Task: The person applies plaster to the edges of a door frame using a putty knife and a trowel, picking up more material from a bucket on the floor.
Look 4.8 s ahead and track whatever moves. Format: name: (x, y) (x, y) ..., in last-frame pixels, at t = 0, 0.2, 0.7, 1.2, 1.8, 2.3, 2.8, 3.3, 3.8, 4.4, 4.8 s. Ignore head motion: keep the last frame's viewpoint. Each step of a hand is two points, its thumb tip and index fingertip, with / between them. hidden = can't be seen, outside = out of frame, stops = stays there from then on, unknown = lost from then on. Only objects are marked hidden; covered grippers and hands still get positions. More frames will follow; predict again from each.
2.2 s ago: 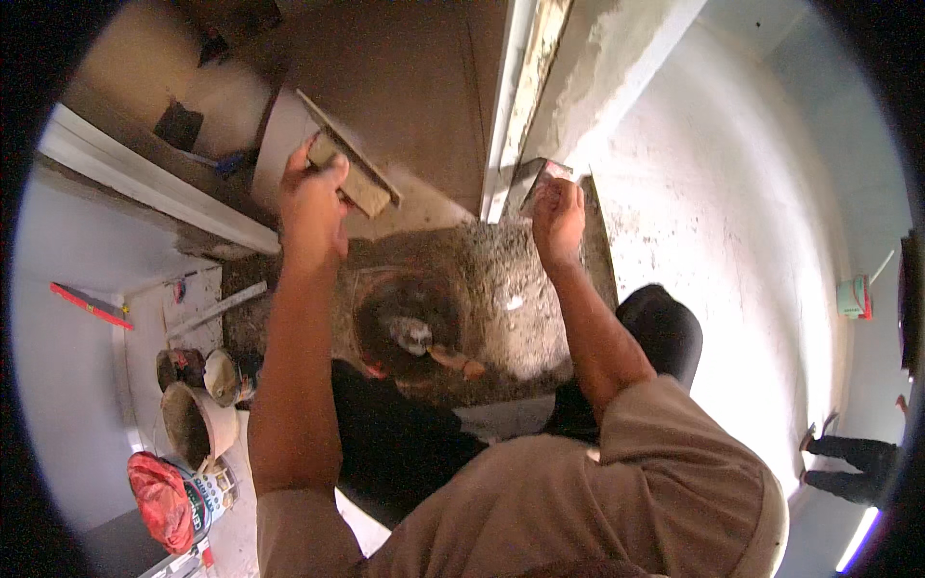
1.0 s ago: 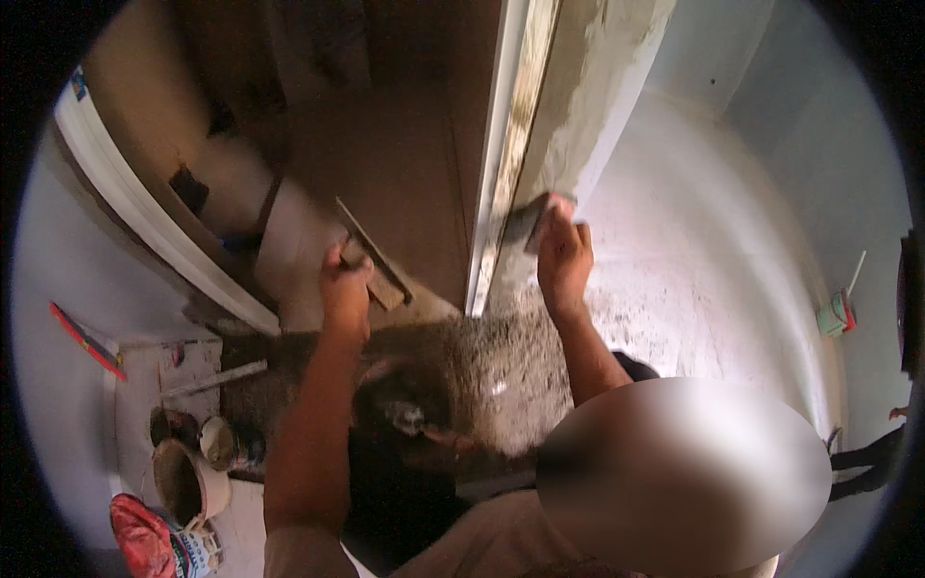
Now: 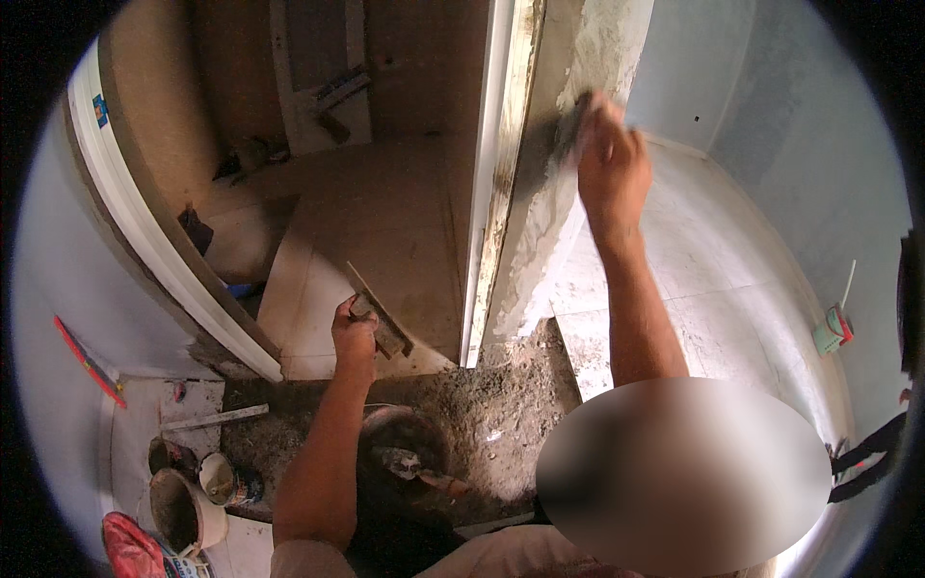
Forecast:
wooden plastering float: (379, 315) (376, 318) (372, 315) (326, 328) (335, 332) (343, 336) (305, 319) (336, 308) (334, 309) (331, 312) (328, 313)
pink block-shaped plastering brush: (575, 127) (561, 81) (548, 168) (472, 376) (414, 448) (427, 435) (400, 433) (505, 325) (502, 299) (505, 302) (502, 293)
left hand: (371, 315)/(360, 296) (371, 319)/(359, 300) (362, 315)/(349, 297) (301, 314)/(289, 312) (276, 305)/(271, 294) (299, 312)/(282, 295) (303, 311)/(285, 296) (329, 305)/(313, 289) stops
right hand: (589, 123)/(590, 102) (579, 85)/(578, 61) (565, 175)/(564, 156) (470, 364)/(472, 361) (408, 430)/(420, 424) (428, 418)/(424, 423) (412, 421)/(407, 420) (511, 328)/(513, 314) (514, 313)/(506, 297) (507, 315)/(504, 294) (504, 315)/(502, 293)

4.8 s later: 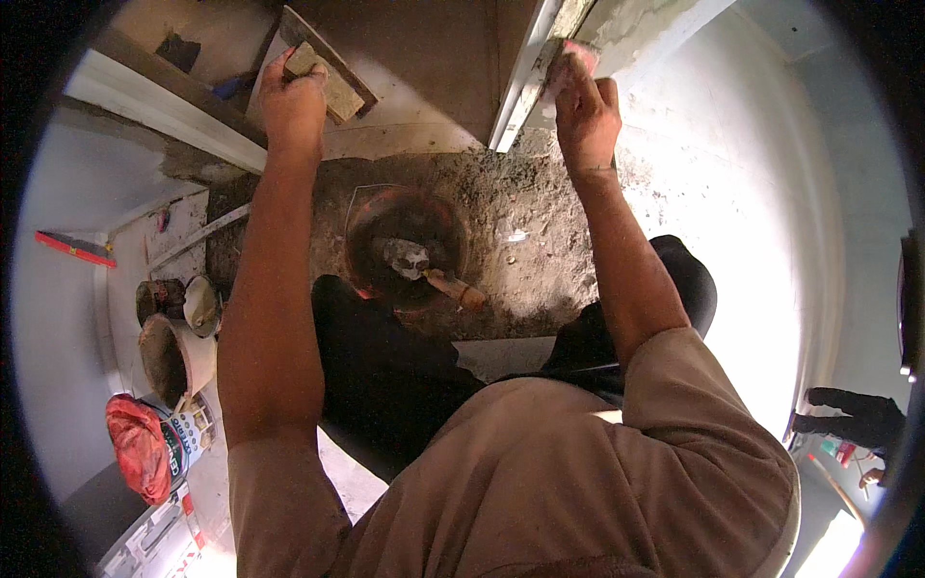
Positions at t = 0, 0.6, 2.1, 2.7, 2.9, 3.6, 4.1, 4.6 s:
wooden plastering float: (327, 71) (342, 73) (344, 67) (350, 70) (342, 73) (347, 64) stops
pink block-shaped plastering brush: (571, 69) (567, 85) (556, 85) (562, 105) (555, 94) (576, 54) (615, 64) outside
left hand: (322, 64)/(304, 48) (341, 58)/(320, 40) (338, 64)/(317, 40) (344, 65)/(322, 41) (339, 65)/(318, 41) (344, 66)/(327, 40) stops
right hand: (568, 96)/(572, 69) (563, 103)/(567, 77) (566, 98)/(567, 83) (560, 111)/(561, 92) (555, 114)/(556, 93) (574, 81)/(582, 57) (618, 64)/(617, 37) (633, 7)/outside

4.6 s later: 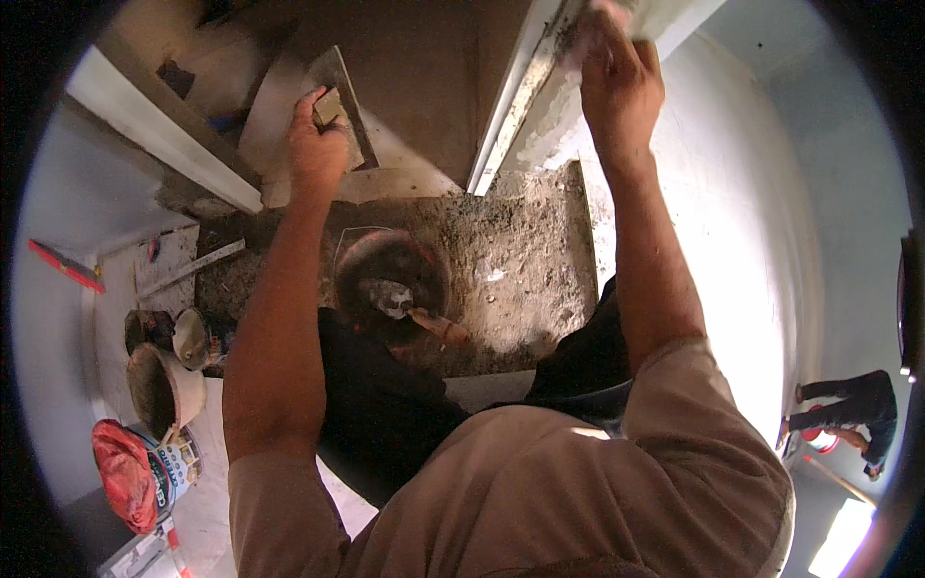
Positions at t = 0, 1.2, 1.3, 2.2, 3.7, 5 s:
wooden plastering float: (341, 111) (342, 124) (349, 146) (194, 344) (466, 160) (482, 166)
pink block-shaped plastering brush: (596, 29) (515, 159) (503, 214) (506, 208) (507, 294) (535, 301)
left hand: (338, 120)/(324, 91) (343, 123)/(330, 95) (346, 138)/(338, 117) (182, 335)/(187, 331) (461, 183)/(462, 159) (486, 184)/(485, 163)
right hand: (595, 54)/(593, 25) (518, 172)/(523, 154) (505, 196)/(506, 187) (509, 199)/(513, 188) (520, 294)/(521, 284) (568, 310)/(555, 295)

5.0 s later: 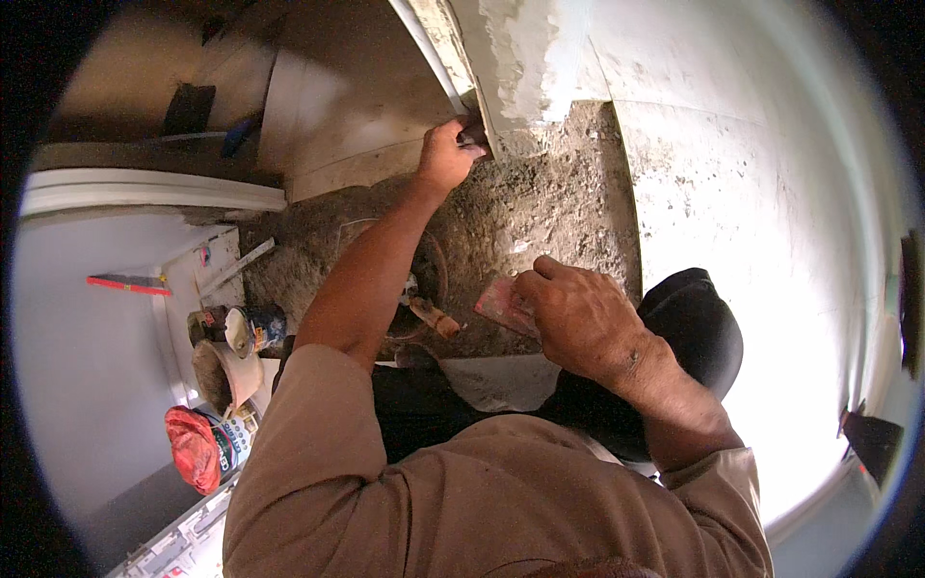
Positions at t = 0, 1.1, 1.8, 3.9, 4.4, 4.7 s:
wooden plastering float: (476, 130) (484, 112) (481, 95) hidden (323, 158) (360, 206)
pink block-shaped plastering brush: (506, 305) (510, 309) (509, 308) (520, 266) (401, 186) (332, 168)
left hand: (484, 149)/(479, 125) (486, 134)/(480, 106) (481, 121)/(473, 98) unknown
right hand: (550, 315)/(532, 295) (544, 309)/(529, 291) (545, 305)/(527, 289) (547, 263)/(529, 243) (435, 220)/(433, 182) (382, 180)/(358, 157)

